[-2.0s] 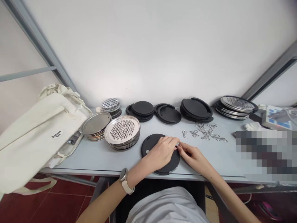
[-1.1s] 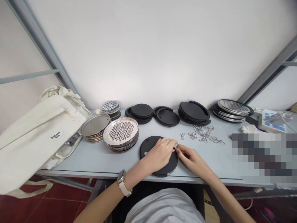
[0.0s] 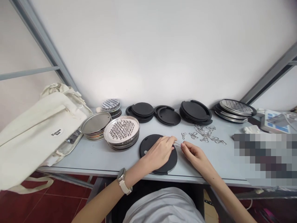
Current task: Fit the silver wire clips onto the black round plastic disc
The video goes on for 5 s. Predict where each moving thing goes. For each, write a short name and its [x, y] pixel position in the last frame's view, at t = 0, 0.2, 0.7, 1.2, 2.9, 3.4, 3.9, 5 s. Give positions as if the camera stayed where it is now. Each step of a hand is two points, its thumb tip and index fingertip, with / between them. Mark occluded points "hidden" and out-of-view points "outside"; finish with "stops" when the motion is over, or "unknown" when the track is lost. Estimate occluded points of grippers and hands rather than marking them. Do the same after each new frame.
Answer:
right hand: [181, 144]/[188, 154] [177, 147]/[183, 155] [177, 148]/[185, 157] stops

